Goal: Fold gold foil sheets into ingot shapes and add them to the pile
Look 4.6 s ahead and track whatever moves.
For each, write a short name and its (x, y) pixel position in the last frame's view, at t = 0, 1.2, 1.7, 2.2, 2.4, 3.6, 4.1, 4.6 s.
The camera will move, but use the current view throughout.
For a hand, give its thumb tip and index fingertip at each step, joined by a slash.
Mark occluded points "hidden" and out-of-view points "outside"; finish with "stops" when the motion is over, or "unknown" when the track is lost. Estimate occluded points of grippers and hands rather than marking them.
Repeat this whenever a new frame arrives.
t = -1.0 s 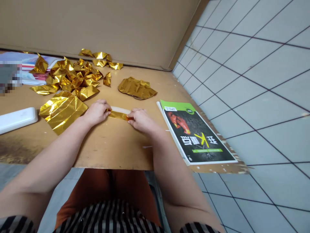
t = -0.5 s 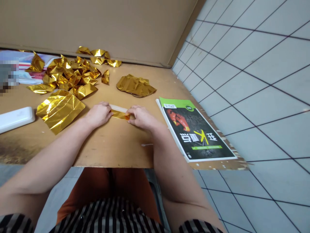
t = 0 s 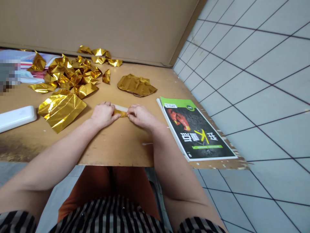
left hand: (119, 114)/(111, 111) (121, 114)/(113, 110) (120, 114)/(113, 111) (120, 115)/(113, 112) (121, 114)/(113, 112) (107, 106)/(109, 104) stops
right hand: (129, 114)/(125, 118) (121, 111)/(125, 111) (127, 110)/(130, 110) (126, 110)/(127, 108) (122, 111)/(122, 109) (123, 110)/(124, 107) stops

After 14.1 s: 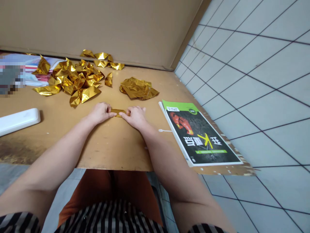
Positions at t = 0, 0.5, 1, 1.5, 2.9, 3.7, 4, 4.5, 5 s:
left hand: (115, 114)/(108, 115) (117, 116)/(108, 115) (112, 117)/(107, 114) (106, 115)/(105, 115) (111, 118)/(121, 113) (112, 118)/(121, 112) (113, 117)/(119, 111) (102, 119)/(108, 115) (105, 117)/(109, 116)
right hand: (119, 113)/(125, 117) (117, 115)/(124, 118) (125, 116)/(129, 117) (130, 117)/(132, 119) (129, 116)/(123, 110) (123, 117)/(122, 114) (116, 120)/(117, 110) unknown

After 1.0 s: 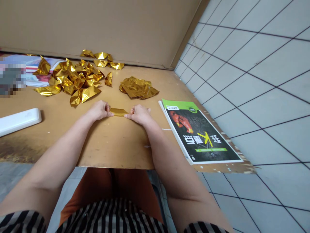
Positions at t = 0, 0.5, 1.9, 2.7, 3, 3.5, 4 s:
left hand: (112, 116)/(107, 114) (106, 115)/(105, 114) (111, 117)/(121, 112) (112, 117)/(121, 111) (113, 117)/(119, 110) (102, 119)/(108, 114) (105, 116)/(109, 115)
right hand: (124, 115)/(129, 116) (130, 116)/(132, 118) (129, 115)/(123, 109) (122, 116)/(122, 113) (116, 119)/(117, 109) unknown

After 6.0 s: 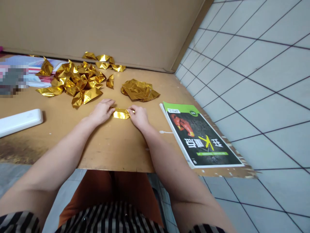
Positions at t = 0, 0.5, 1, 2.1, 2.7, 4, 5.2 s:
left hand: (114, 109)/(116, 103) (126, 122)/(124, 109) (125, 124)/(123, 108) (122, 121)/(117, 107) (118, 118)/(115, 106) (114, 115)/(114, 107) (124, 119)/(124, 110)
right hand: (128, 109)/(125, 111) (123, 108)/(121, 107) (114, 115)/(119, 107) (120, 117)/(125, 109) (119, 118)/(125, 109) (117, 116)/(122, 106) (120, 120)/(132, 110)

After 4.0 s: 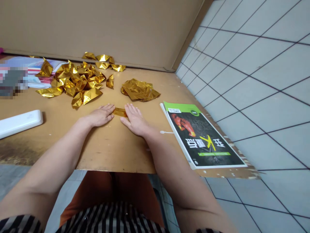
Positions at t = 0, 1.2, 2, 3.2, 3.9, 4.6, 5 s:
left hand: (114, 115)/(114, 107) (124, 120)/(124, 111) (116, 113)/(114, 107) (112, 111)/(111, 112) (108, 106)/(110, 108) (116, 116)/(121, 117) (116, 118)/(121, 114)
right hand: (117, 116)/(122, 106) (120, 120)/(132, 110) (118, 119)/(123, 110) (129, 116)/(129, 116) (132, 109)/(128, 110) (124, 117)/(124, 118) (113, 123)/(116, 110)

